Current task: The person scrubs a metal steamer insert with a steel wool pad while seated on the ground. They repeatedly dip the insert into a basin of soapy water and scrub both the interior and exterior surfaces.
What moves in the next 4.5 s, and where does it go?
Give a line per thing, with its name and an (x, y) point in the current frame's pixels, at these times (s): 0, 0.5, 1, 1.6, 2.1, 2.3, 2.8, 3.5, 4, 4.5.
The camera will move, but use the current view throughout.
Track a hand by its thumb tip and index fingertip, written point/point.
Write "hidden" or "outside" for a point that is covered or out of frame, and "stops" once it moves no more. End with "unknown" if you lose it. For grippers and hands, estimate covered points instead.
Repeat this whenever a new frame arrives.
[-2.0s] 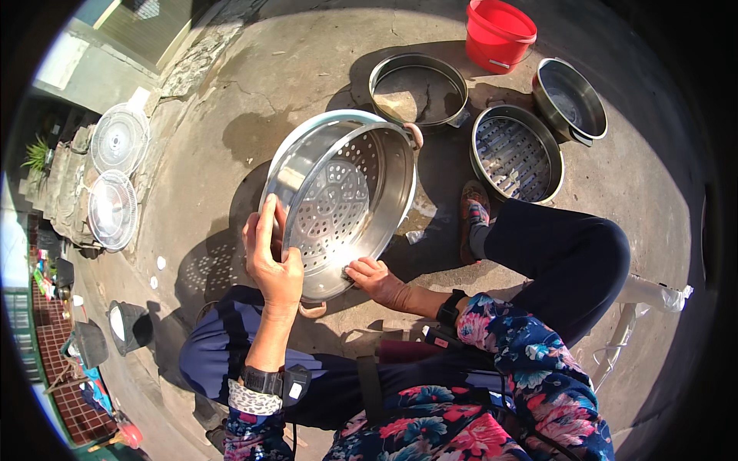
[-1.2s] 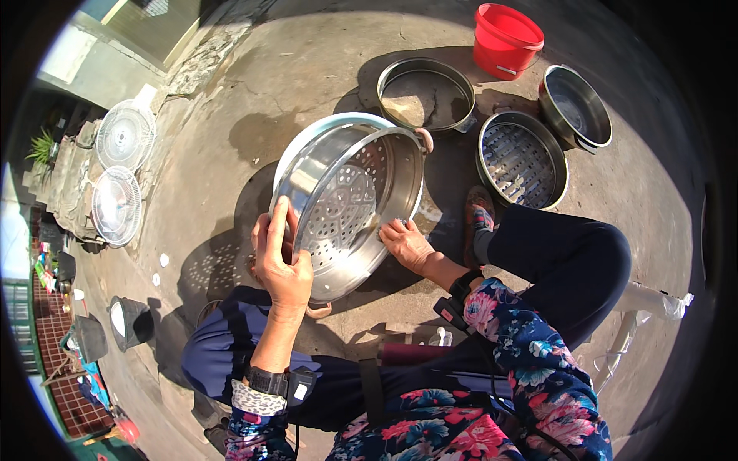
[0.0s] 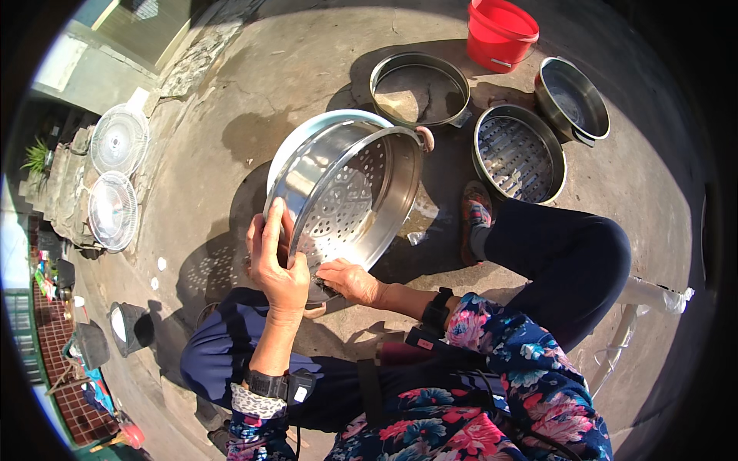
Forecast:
steel wool pad: (326, 284) (382, 225) (402, 162) (400, 160) (393, 157) (384, 202) (383, 203) (387, 178) (379, 200) (362, 231)
right hand: (328, 284)/(321, 276) (388, 239)/(382, 228) (401, 186)/(395, 178) (393, 189)/(393, 180) (384, 183)/(387, 179) (381, 218)/(383, 214) (377, 219)/(380, 215) (381, 200)/(385, 198) (378, 217)/(378, 218) (365, 237)/(363, 234)

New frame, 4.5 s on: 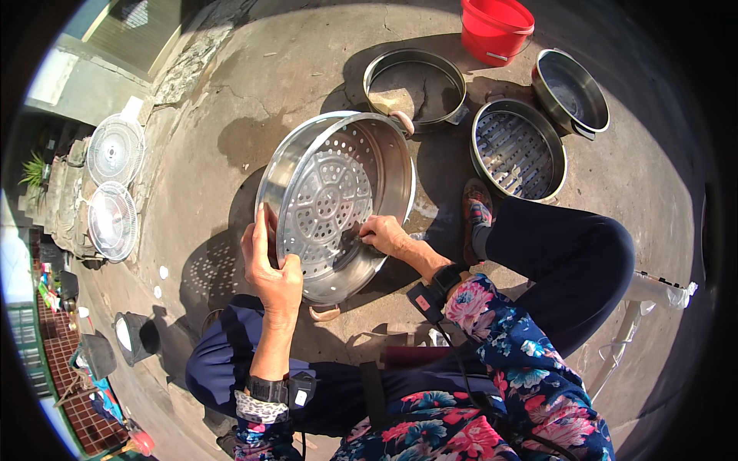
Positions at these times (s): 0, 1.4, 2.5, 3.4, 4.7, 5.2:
shiny perforated steel steamer insert: (337, 207) (339, 177) (275, 194) (265, 215) (306, 175) (302, 176)
steel wool pad: (361, 234) (398, 234) (387, 214) (377, 222) (378, 235) (360, 260)
left hand: (283, 255)/(263, 205) (310, 222)/(305, 189) (240, 252)/(210, 234) (237, 279)/(204, 251) (236, 269)/(223, 219) (289, 257)/(245, 236)
right hand: (365, 240)/(362, 237) (387, 223)/(384, 220) (384, 197)/(381, 196) (366, 221)/(360, 206) (367, 212)/(364, 211) (350, 235)/(351, 233)

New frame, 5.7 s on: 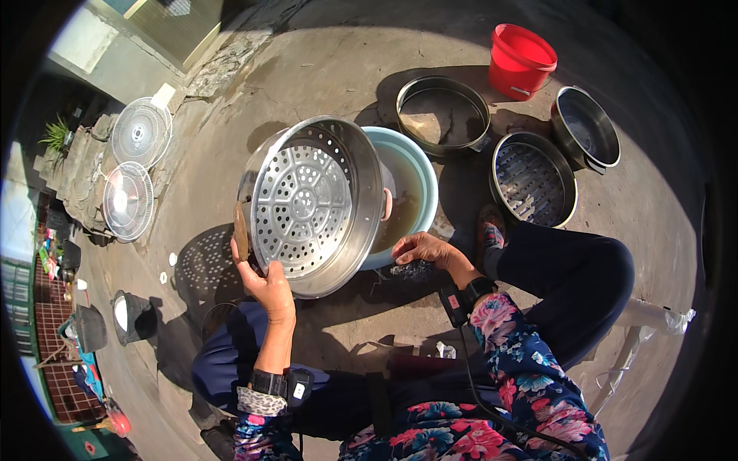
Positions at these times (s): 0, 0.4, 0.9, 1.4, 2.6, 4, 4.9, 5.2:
shiny perforated steel steamer insert: (311, 207) (324, 218) (334, 217) (332, 216) (341, 216) (351, 210) (357, 208) (346, 211)
steel wool pad: (408, 267) (396, 239) (359, 266) (358, 268) (346, 266) (379, 219) (347, 258) (336, 271)
left hand: (272, 263)/(242, 237) (283, 268)/(255, 232) (289, 271)/(266, 229) (289, 272)/(267, 229) (299, 277)/(275, 237) (309, 277)/(292, 232) (310, 277)/(296, 229) (303, 272)/(282, 227)
right hand: (396, 261)/(392, 254) (390, 234)/(392, 221) (360, 274)/(363, 268) (359, 272)/(363, 267) (359, 273)/(362, 268) (383, 237)/(384, 234) (393, 219)/(394, 215) (339, 282)/(339, 275)

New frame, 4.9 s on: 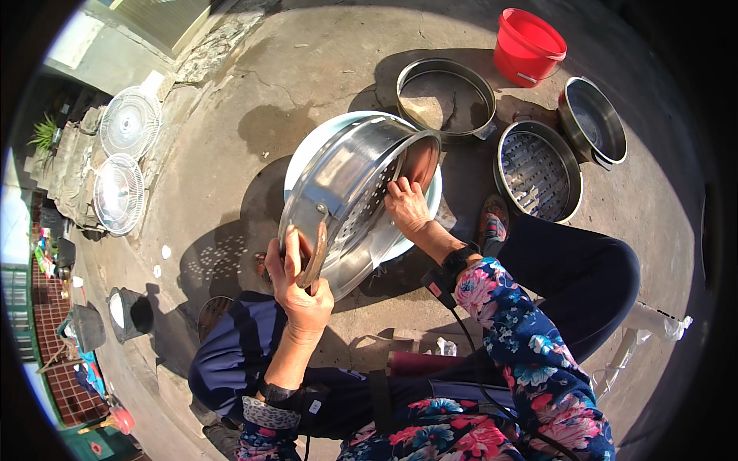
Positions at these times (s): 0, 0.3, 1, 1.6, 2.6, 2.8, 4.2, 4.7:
shiny perforated steel steamer insert: (357, 205) (345, 207) (340, 209) (336, 214) (336, 213) (337, 212) (308, 182) (343, 193)
steel wool pad: (345, 250) (333, 264) (331, 265) (343, 260) (359, 239) (363, 236) (400, 210) (399, 202)
left hand: (308, 279)/(291, 230) (300, 273)/(276, 227) (296, 273)/(268, 229) (291, 281)/(266, 248) (292, 278)/(267, 253) (294, 276)/(269, 250) (228, 277)/(185, 242) (243, 274)/(209, 241)
right hand: (393, 209)/(394, 205) (337, 275)/(336, 268) (335, 278)/(335, 272) (351, 272)/(349, 270) (367, 254)/(366, 252) (369, 252)/(367, 249) (396, 202)/(392, 196) (394, 197)/(389, 189)

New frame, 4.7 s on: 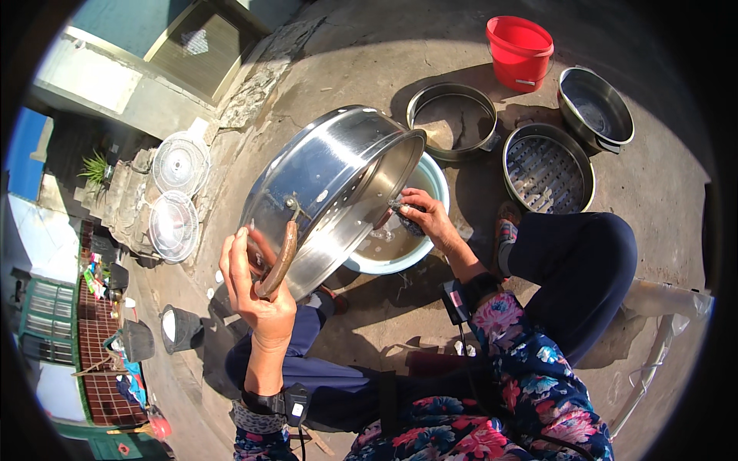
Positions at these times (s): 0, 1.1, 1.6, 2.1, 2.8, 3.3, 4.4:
shiny perforated steel steamer insert: (332, 201) (343, 184) (326, 205) (333, 211) (336, 218) (349, 237) (355, 235)
steel wool pad: (407, 216) (408, 241) (402, 247) (410, 248) (432, 220) (435, 238) (434, 210)
left hand: (267, 259)/(243, 230) (294, 238)/(251, 196) (293, 266)/(258, 243) (308, 275)/(297, 253) (307, 283)/(312, 270) (314, 289)/(320, 275) (314, 275)/(302, 250)
right hand: (401, 211)/(398, 205) (399, 230)/(396, 228) (390, 235)/(390, 234) (400, 236)/(399, 233) (428, 203)/(424, 202) (425, 221)/(422, 222) (428, 194)/(427, 193)

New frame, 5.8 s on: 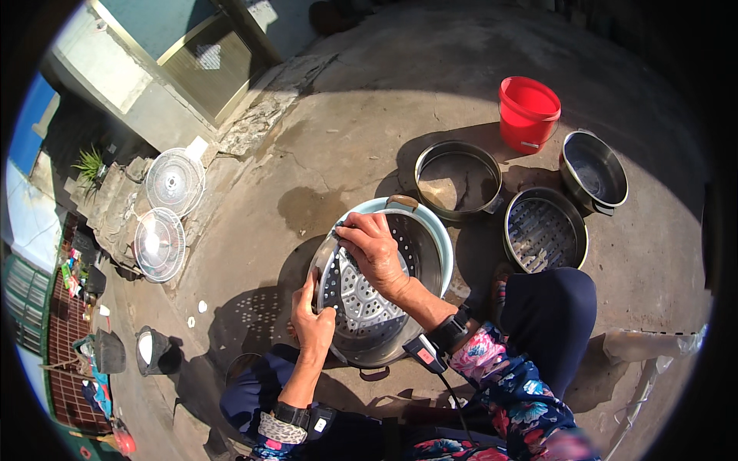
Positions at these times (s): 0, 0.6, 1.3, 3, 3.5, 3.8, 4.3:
shiny perforated steel steamer insert: (376, 288) (376, 289) (375, 287) (390, 276) (393, 278) (391, 277) (398, 274)
steel wool pad: (340, 235) (334, 245) (372, 221) (336, 295) (344, 265) (414, 207) (352, 265)
left hand: (325, 309)/(313, 269) (323, 310)/(313, 270) (329, 306)/(317, 266) (352, 304)/(324, 264) (349, 306)/(328, 263) (349, 309)/(329, 264) (367, 298)/(335, 257)
right hand: (345, 247)/(341, 232) (344, 256)/(337, 240) (373, 224)/(367, 207) (349, 298)/(336, 292) (363, 269)/(354, 256) (407, 216)/(403, 203) (371, 278)/(366, 268)

